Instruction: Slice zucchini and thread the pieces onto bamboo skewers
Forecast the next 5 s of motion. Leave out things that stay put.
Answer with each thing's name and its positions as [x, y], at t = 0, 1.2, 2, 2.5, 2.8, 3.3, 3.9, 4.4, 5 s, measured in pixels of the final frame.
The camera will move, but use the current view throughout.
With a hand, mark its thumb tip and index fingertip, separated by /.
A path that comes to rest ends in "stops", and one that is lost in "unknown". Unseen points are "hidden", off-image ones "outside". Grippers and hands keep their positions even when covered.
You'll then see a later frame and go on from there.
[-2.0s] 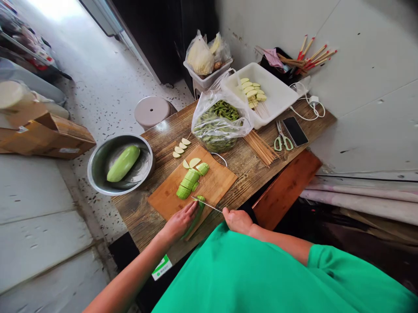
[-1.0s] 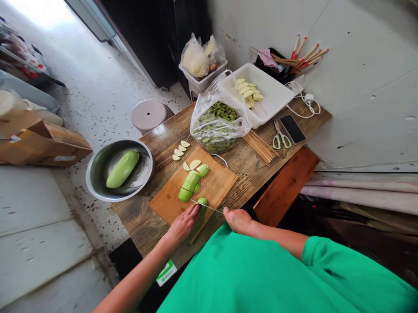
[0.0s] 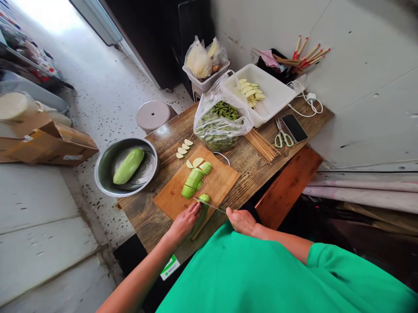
steel cleaver: [211, 206] [210, 205] [209, 205] [209, 204] [208, 209] [208, 208] [209, 202] [215, 204] [218, 190]
zucchini half: [200, 215] [199, 216] [199, 220] [199, 220] [197, 222] [197, 221] [195, 223] [192, 229] [196, 219]
left hand: [196, 217]/[203, 207] [195, 217]/[205, 206] [196, 217]/[205, 206] [196, 219]/[202, 210] [197, 218]/[202, 210] [195, 220]/[201, 211] [195, 223]/[200, 213] [201, 212]/[205, 204] [191, 195]/[192, 186]

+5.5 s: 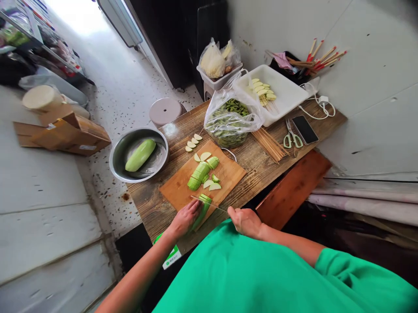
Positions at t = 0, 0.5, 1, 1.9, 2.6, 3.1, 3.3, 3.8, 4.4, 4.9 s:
steel cleaver: [210, 204] [208, 206] [207, 206] [206, 206] [206, 208] [207, 205] [209, 206] [208, 209] [204, 210] [204, 207]
left hand: [199, 213]/[205, 206] [198, 214]/[201, 216] [199, 213]/[206, 208] [197, 221]/[204, 214] [199, 218]/[204, 213] [197, 214]/[202, 208] [202, 205]/[206, 204] [195, 215]/[198, 209] [198, 220]/[203, 216] [198, 218]/[204, 215]

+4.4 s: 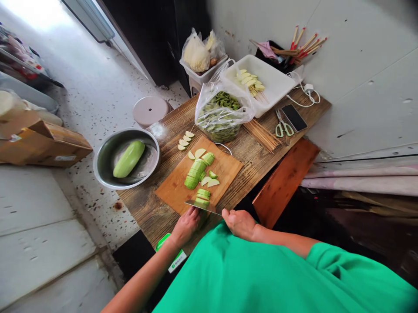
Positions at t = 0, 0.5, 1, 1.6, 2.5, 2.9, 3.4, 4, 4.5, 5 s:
left hand: [199, 219]/[204, 214] [200, 217]/[206, 213] [209, 203]/[203, 208] [199, 223]/[205, 216] [199, 221]/[204, 216] [195, 219]/[200, 211] [195, 224]/[201, 218] [196, 219]/[199, 210] [195, 222]/[199, 210] [194, 226]/[200, 217]

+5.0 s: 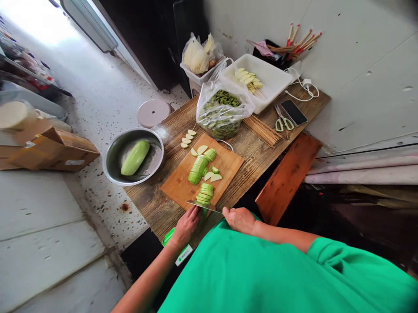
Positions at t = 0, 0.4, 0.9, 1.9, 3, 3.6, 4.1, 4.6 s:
left hand: [198, 218]/[203, 210] [199, 219]/[204, 213] [197, 216]/[201, 207] [197, 221]/[203, 214] [209, 204]/[203, 211] [198, 224]/[204, 215] stops

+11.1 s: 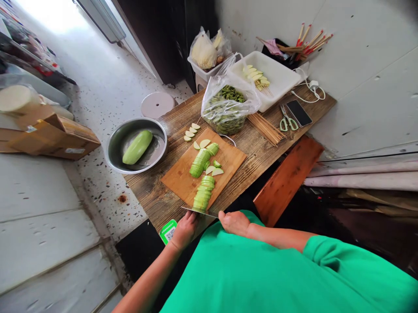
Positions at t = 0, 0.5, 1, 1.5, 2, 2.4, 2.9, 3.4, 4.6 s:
steel cleaver: [201, 212] [199, 214] [201, 212] [201, 215] [203, 215] [226, 176] [261, 151] [265, 144] [252, 138]
zucchini half: [203, 194] [203, 194] [203, 194] [204, 195] [204, 196] [202, 197] [202, 197] [202, 197] [203, 178]
left hand: [197, 222]/[203, 217] [197, 222]/[201, 218] [197, 222]/[201, 219] [196, 223]/[200, 220] [196, 222]/[201, 219] [194, 224]/[194, 217] [203, 222]/[188, 213] [214, 230]/[198, 225] [205, 180]/[190, 173]
right hand: [225, 220]/[223, 219] [225, 221]/[224, 220] [227, 221]/[224, 219] [227, 223]/[224, 222] [229, 223]/[225, 221] [243, 188]/[246, 188] [280, 165]/[276, 162] [278, 157]/[274, 151] [213, 178]/[204, 163]

